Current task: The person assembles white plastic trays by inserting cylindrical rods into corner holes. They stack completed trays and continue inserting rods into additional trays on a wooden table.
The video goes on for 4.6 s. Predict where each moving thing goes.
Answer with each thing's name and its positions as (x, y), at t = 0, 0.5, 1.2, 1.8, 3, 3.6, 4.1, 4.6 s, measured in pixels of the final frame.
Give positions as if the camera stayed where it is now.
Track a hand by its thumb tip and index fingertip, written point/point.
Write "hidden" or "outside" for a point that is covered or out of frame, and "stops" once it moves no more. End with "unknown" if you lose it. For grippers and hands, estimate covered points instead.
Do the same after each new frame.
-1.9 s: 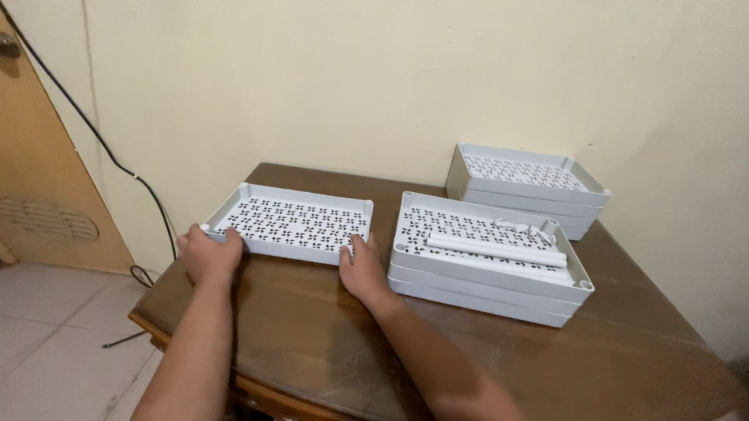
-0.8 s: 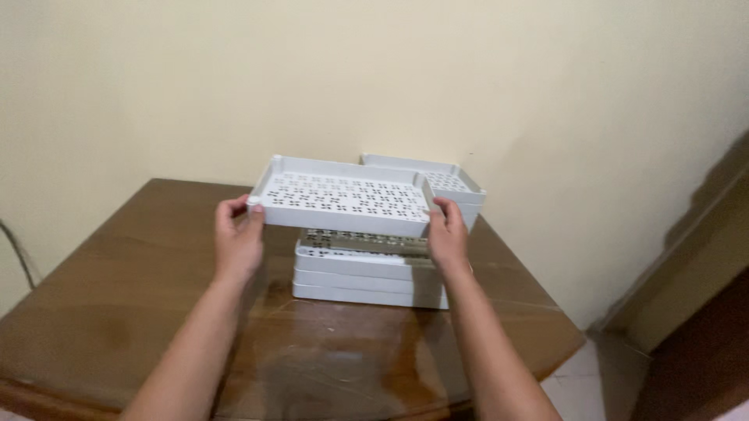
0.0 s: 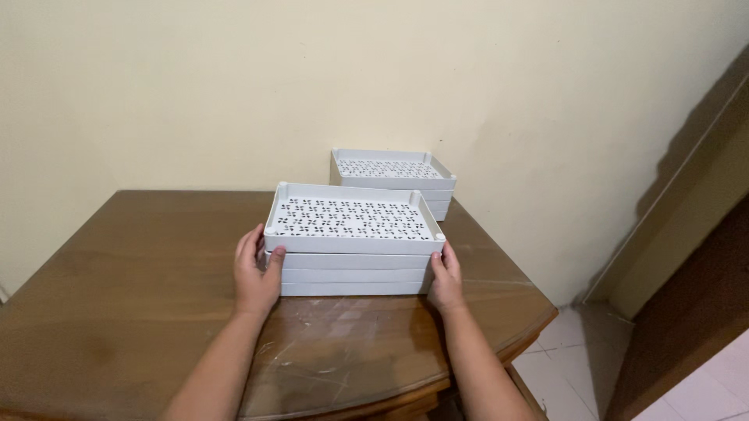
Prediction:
white perforated plastic tray: (352, 220) (352, 221) (343, 221) (267, 221) (246, 163) stops
stack of three white trays: (353, 271) (353, 271) (342, 272) (274, 275) (245, 206) (250, 201) (244, 203) (244, 203)
white tray with rods and caps: (431, 195) (431, 195) (431, 195) (431, 195) (431, 195) (431, 195) (431, 195) (410, 82)
white tray with rods: (438, 206) (438, 206) (438, 206) (438, 206) (438, 206) (438, 206) (438, 206) (380, 224)
white tray with rods: (439, 215) (439, 215) (439, 215) (439, 215) (439, 215) (439, 215) (439, 215) (391, 182)
left hand: (281, 247)/(262, 226) (280, 252)/(268, 232) (267, 248)/(255, 232) (199, 263)/(150, 258) (262, 229)/(227, 207) (273, 237)/(245, 212) (350, 246)/(341, 220) (331, 201)/(319, 192)
right hand: (434, 251)/(434, 233) (430, 254)/(432, 235) (419, 256)/(422, 239) (351, 253)/(360, 233) (311, 218)/(319, 213) (316, 212)/(323, 206) (411, 191)/(414, 186) (450, 188)/(438, 192)

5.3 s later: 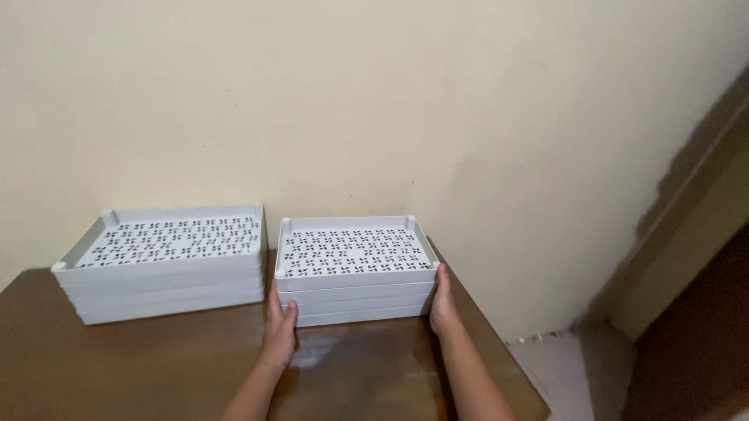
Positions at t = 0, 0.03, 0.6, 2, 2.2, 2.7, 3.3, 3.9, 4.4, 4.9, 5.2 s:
white perforated plastic tray: (355, 251) (357, 255) (361, 295) (350, 298) (340, 299) (276, 320) (144, 375) (120, 396) (151, 368) (141, 363) (158, 364)
white tray with rods and caps: (357, 295) (359, 299) (358, 350) (354, 359) (341, 358) (271, 390) outside outside outside outside outside
white tray with rods: (357, 306) (359, 311) (358, 366) (352, 375) (339, 375) (269, 409) outside outside outside outside outside
white tray with rods: (357, 317) (359, 321) (357, 378) (344, 348) (344, 348) (344, 348) (344, 348) (344, 348) (344, 348) (358, 352) (393, 363)
left hand: (294, 300)/(275, 278) (295, 304)/(275, 281) (267, 344)/(267, 330) (239, 337)/(252, 316) (218, 339)/(233, 320) (120, 375)/(148, 354) outside outside outside outside outside/(234, 401)
right hand: (444, 265)/(427, 263) (446, 270)/(431, 269) (461, 333)/(450, 321) (460, 341)/(446, 322) (449, 346)/(439, 330) (387, 361)/(387, 341) (264, 391)/(273, 367) outside/(239, 397) (310, 420)/(309, 380) (366, 401)/(368, 391) (378, 402)/(385, 405)

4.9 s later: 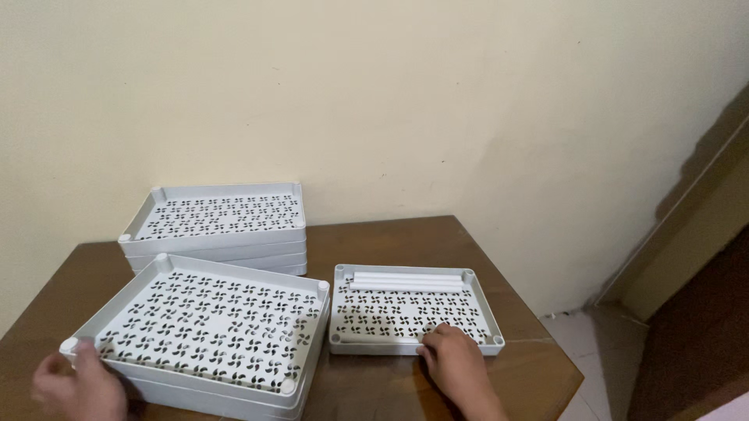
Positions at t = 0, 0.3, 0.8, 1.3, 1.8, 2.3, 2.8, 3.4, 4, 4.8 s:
white perforated plastic tray: (213, 324) (234, 321) (234, 321) (234, 321) (234, 321) (234, 321) (220, 311) (312, 338) (379, 314) (394, 316)
white tray with rods and caps: (199, 389) (199, 389) (199, 389) (199, 389) (199, 389) (199, 389) (199, 372) outside (401, 413) (411, 411)
white tray with rods: (199, 403) (199, 403) (199, 403) (199, 403) (199, 403) (199, 403) (209, 386) outside outside (414, 418)
white tray with rods: (411, 309) (443, 318) (434, 305) (465, 304) (481, 309) stops
left hand: (83, 342)/(72, 344) (316, 374)/(315, 345) (423, 382)/(420, 333) (453, 360)/(433, 320) (457, 359)/(439, 314) (396, 350)/(398, 320) (205, 343)/(136, 371) (282, 359)/(234, 345) (341, 326)/(320, 293) (361, 331)/(337, 310)
right hand: (421, 350)/(421, 343) (432, 352)/(437, 354) (454, 362)/(457, 358) (471, 371)/(466, 353) (473, 359)/(465, 345) (409, 348)/(414, 312) (316, 274)/(308, 271) (396, 331)/(395, 324) (453, 355)/(457, 335) (464, 357)/(469, 337)

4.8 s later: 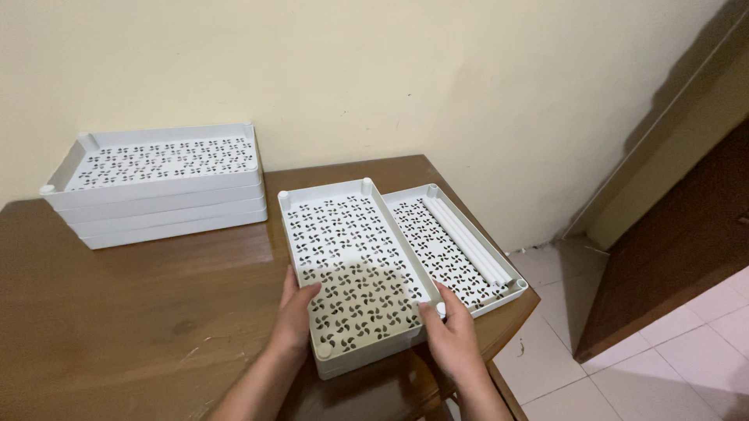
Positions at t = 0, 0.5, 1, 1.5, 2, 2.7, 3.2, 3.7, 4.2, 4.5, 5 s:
white perforated plastic tray: (352, 264) (355, 261) (359, 260) (299, 266) (234, 302) (217, 312) (228, 308) (219, 302) (93, 319) (26, 349) (42, 352)
white tray with rods and caps: (372, 354) (376, 350) (375, 354) (312, 380) (224, 420) outside outside outside (148, 335) stops
white tray with rods: (372, 363) (376, 358) (346, 274) stops
left hand: (316, 281)/(291, 262) (319, 275)/(292, 259) (318, 279)/(298, 252) (247, 301)/(227, 261) (172, 340)/(167, 290) (153, 352)/(158, 302) (174, 349)/(163, 302) (159, 343)/(152, 296) (19, 358)/(11, 307) outside outside
right hand: (424, 300)/(429, 280) (427, 295)/(425, 280) (430, 296)/(427, 276) (372, 321)/(371, 294) (296, 355)/(303, 324) (264, 373)/(283, 349) (280, 362)/(303, 320) (273, 361)/(287, 316) outside/(178, 357) outside/(106, 389) outside/(114, 392)

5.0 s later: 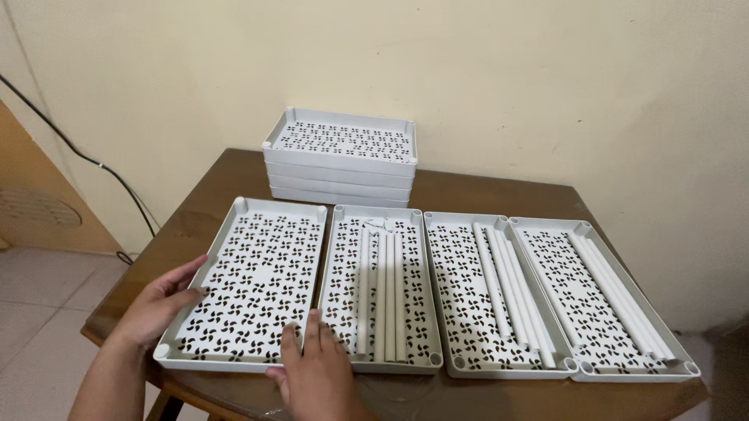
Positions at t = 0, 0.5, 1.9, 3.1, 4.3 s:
white perforated plastic tray: (254, 281) (266, 280) (221, 271) (297, 245) (297, 245)
white tray with rods and caps: (378, 284) (378, 284) (331, 275) stops
white tray with rods: (488, 290) (488, 290) (488, 290) (487, 299) (439, 286)
left hand: (204, 292)/(206, 258) (252, 313)/(248, 284) (270, 336)/(276, 312) (444, 386)/(443, 337) (383, 378)/(387, 344)
right hand: (268, 372)/(292, 327) (303, 378)/(312, 330) (305, 366)/(322, 314) (476, 364)/(490, 325) (409, 363)/(414, 321)

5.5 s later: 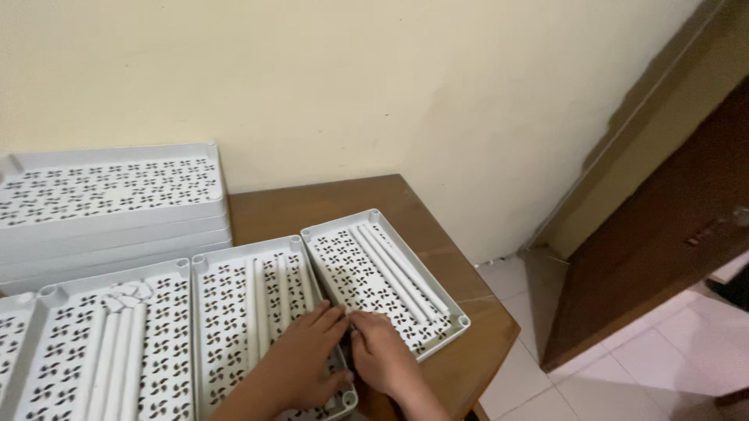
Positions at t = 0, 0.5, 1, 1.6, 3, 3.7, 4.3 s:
white cylindrical rod: (386, 275) (386, 275) (337, 295) (344, 284) (385, 314) (388, 293) (395, 305)
left hand: (347, 380)/(345, 316) (346, 381)/(347, 318) (351, 384)/(349, 325) (348, 381)/(351, 334) (343, 385)/(354, 361) (392, 310)/(395, 290) (397, 298)/(406, 317)
right hand: (356, 331)/(348, 321) (354, 329)/(355, 313) (360, 332)/(360, 311) (363, 328)/(362, 309) (371, 364)/(366, 347) (372, 353)/(368, 332) (381, 342)/(371, 339)

